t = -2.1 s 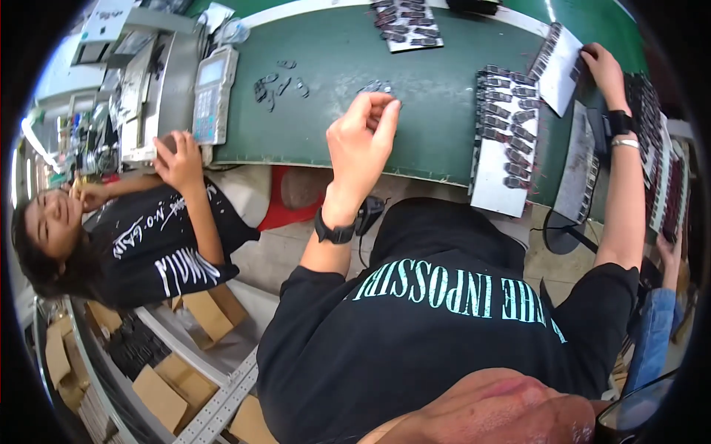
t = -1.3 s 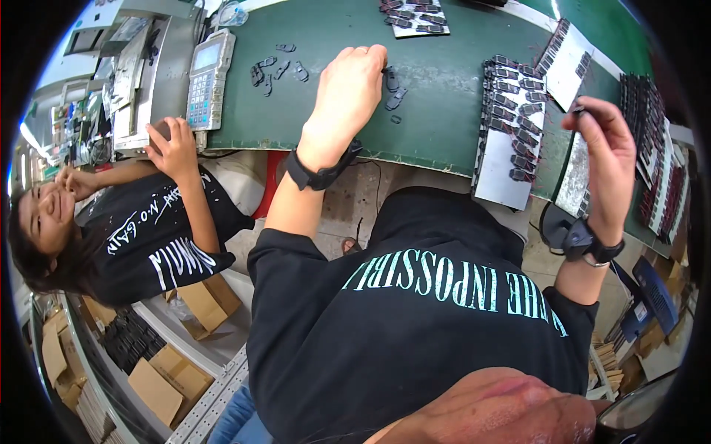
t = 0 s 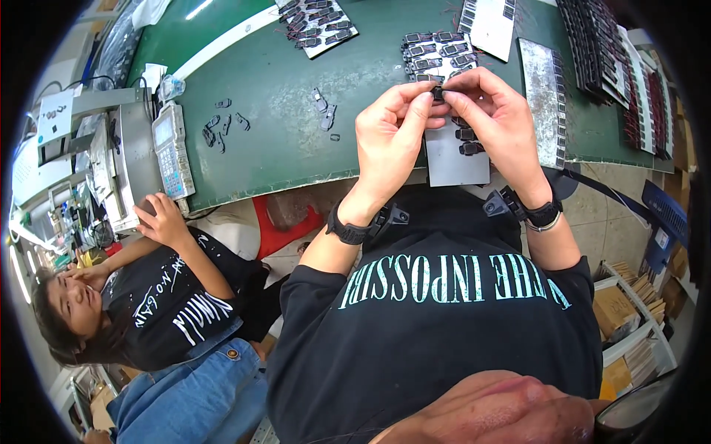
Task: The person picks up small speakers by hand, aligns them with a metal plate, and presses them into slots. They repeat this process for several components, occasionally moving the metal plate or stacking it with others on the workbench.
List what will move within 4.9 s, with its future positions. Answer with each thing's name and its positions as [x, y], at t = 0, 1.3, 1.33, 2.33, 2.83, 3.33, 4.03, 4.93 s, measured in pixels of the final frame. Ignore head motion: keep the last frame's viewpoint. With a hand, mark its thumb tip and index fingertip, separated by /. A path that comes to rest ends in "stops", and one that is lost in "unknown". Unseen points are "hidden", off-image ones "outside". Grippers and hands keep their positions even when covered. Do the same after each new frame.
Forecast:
small black speaker: [439, 93] [436, 130] [432, 128] stops
black plastic speaker housing: [435, 97] [437, 130] [435, 127] stops
small black speaker: hidden hidden hidden outside outside [526, 89] [441, 120] [435, 111]
black plastic speaker housing: hidden hidden hidden hidden [292, 127] [300, 97] hidden [427, 114]
left hand: [426, 96]/[434, 82] [421, 130]/[415, 123] [418, 132]/[413, 126] [317, 128]/[312, 126] [302, 123]/[292, 121] [308, 109]/[298, 107] [294, 97]/[290, 96] [420, 125]/[420, 102]
right hand: [453, 97]/[447, 86] [462, 127]/[448, 96] [467, 127]/[453, 93] outside outside [537, 96]/[526, 71] [455, 125]/[447, 110] [450, 116]/[442, 103]

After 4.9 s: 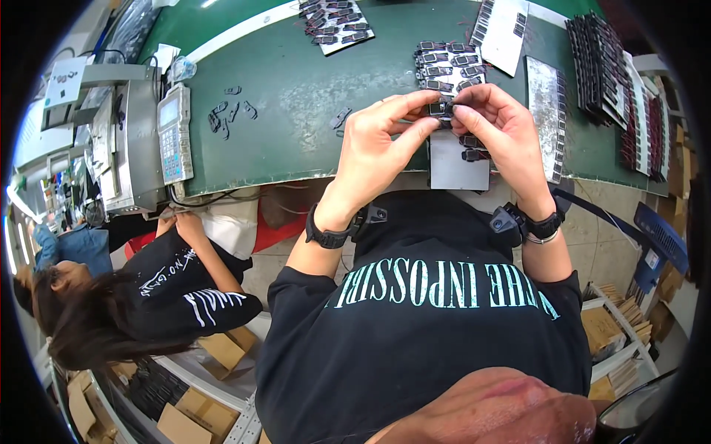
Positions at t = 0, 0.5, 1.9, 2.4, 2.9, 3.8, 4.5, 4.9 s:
small black speaker: [447, 108] [449, 113] [445, 155] [446, 127] [441, 135] [441, 135] [441, 135] hidden
black plastic speaker housing: [440, 109] [446, 114] [444, 155] [448, 128] [443, 135] [443, 135] [443, 135] hidden
small black speaker: hidden hidden hidden hidden [530, 29] [522, 25] [535, 45] [474, 85]
black plastic speaker housing: hidden hidden [347, 116] [347, 116] [347, 116] [368, 118] [371, 92] [457, 94]
left hand: [431, 120]/[433, 99] [443, 124]/[441, 99] [435, 162]/[433, 153] [434, 136]/[425, 129] [333, 119]/[331, 118] [366, 130]/[360, 121] [368, 108]/[359, 95] [447, 108]/[444, 84]
right hand: [460, 114]/[453, 103] [464, 116]/[460, 103] [462, 155]/[453, 137] [547, 69]/[544, 61] [530, 37]/[532, 29] [524, 32]/[528, 28] [548, 56]/[536, 42] [489, 96]/[476, 78]

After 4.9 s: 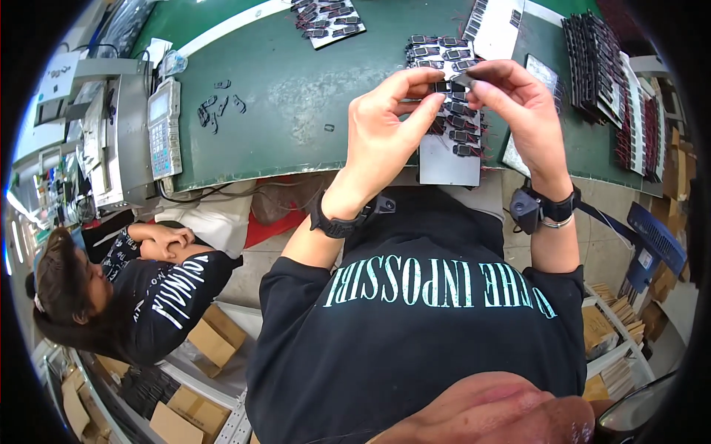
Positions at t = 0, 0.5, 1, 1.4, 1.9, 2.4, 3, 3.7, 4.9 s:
small black speaker: [464, 78] [489, 82] [453, 97] [454, 102] [459, 110] [460, 119] [470, 129] [465, 161] [469, 149]
black plastic speaker housing: [447, 87] [444, 95] [450, 99] [452, 102] [458, 110] [461, 120] [469, 130] [466, 161] [471, 149]
left hand: [436, 101]/[433, 76] [437, 105]/[435, 82] [446, 108]/[444, 87] [447, 111]/[446, 90] [453, 120]/[452, 98] [456, 121]/[457, 106] [464, 140]/[469, 112] [461, 150]/[466, 137] [464, 114]/[466, 99]
right hand: [480, 89]/[466, 70] [502, 90]/[489, 78] [471, 102]/[464, 89] [469, 105]/[464, 93] [472, 110]/[467, 96] [472, 120]/[468, 94] [479, 142]/[480, 120] [484, 172]/[486, 159] [489, 160]/[492, 148]

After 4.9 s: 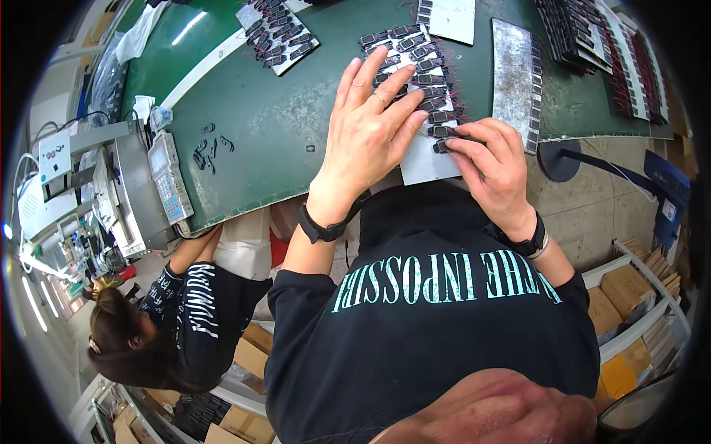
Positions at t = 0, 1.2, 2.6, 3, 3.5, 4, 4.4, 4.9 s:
small black speaker: hidden hidden outside outside [510, 17] [476, 68] [448, 99] [394, 115]
black plastic speaker housing: hidden hidden hidden hidden hidden hidden [366, 102] [391, 119]
pile of black plastic housings: [210, 149] [210, 149] [198, 171] [215, 164] [241, 156] [274, 147] stops
left hand: [419, 115]/[418, 98] [151, 409]/[59, 308] [187, 181]/[168, 175] unknown

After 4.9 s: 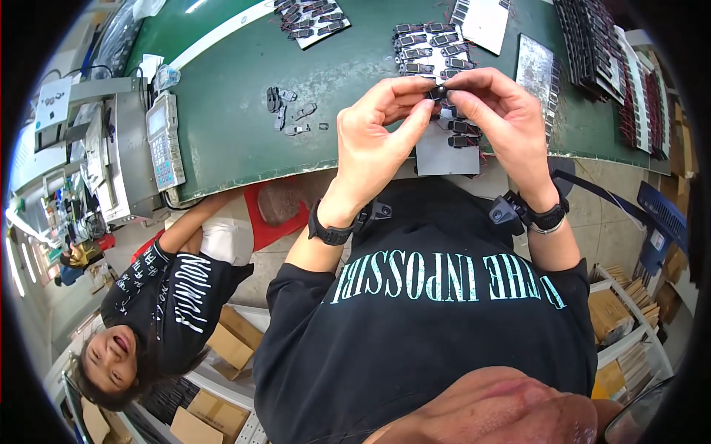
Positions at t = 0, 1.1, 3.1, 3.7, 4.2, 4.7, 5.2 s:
small black speaker: [441, 91] [444, 104] [459, 150] [464, 159] stops
black plastic speaker housing: [437, 94] [442, 106] [460, 150] [466, 159] stops
left hand: [426, 106]/[425, 83] [432, 113]/[429, 97] [435, 148]/[434, 132] [456, 160]/[460, 131] [462, 144]/[471, 102] [466, 119]/[461, 75] [454, 77]/[444, 45]
right hand: [458, 100]/[448, 83] [454, 101]/[447, 88] [477, 159]/[476, 147] [489, 147]/[486, 128] [480, 138]/[474, 116] [508, 75]/[498, 56] [483, 64]/[472, 47]

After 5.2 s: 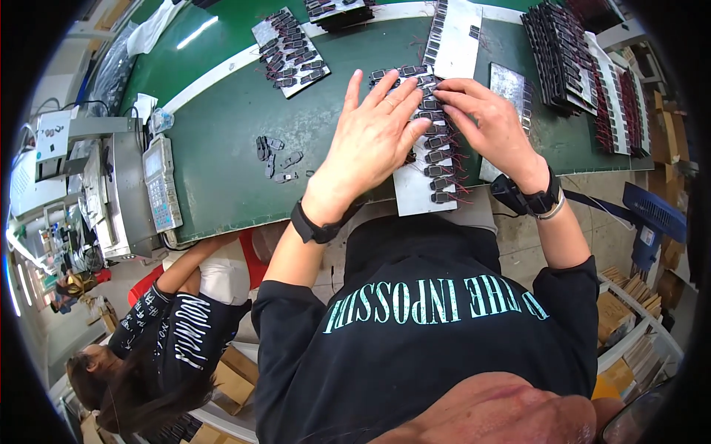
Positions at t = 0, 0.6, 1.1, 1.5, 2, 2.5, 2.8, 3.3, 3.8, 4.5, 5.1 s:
small black speaker: [474, 32] [474, 32] [478, 32] [485, 23] [455, 161] [412, 158] [407, 156] [392, 168] [398, 177] [405, 197] [401, 186]
black plastic speaker housing: hidden hidden hidden [281, 176] [316, 153] [403, 159] [390, 148] [394, 163] [401, 171] [408, 192] [404, 181]
left hand: [425, 126]/[415, 94] [410, 106]/[411, 78] [252, 189]/[245, 179] [275, 179]/[274, 176] [313, 169]/[315, 156] [396, 171]/[395, 150] [384, 169]/[376, 145] [390, 177]/[384, 154] [394, 183]/[392, 163] [397, 198]/[394, 189] [393, 187]/[390, 173]
right hand: [453, 109]/[442, 93] [488, 42]/[480, 28] [481, 29]/[483, 21] [493, 23]/[487, 18] [475, 150]/[454, 137] [424, 153]/[412, 149] [427, 149]/[421, 137] [409, 158]/[404, 148] [411, 168]/[403, 153] [461, 208]/[454, 200] [441, 193]/[424, 178]

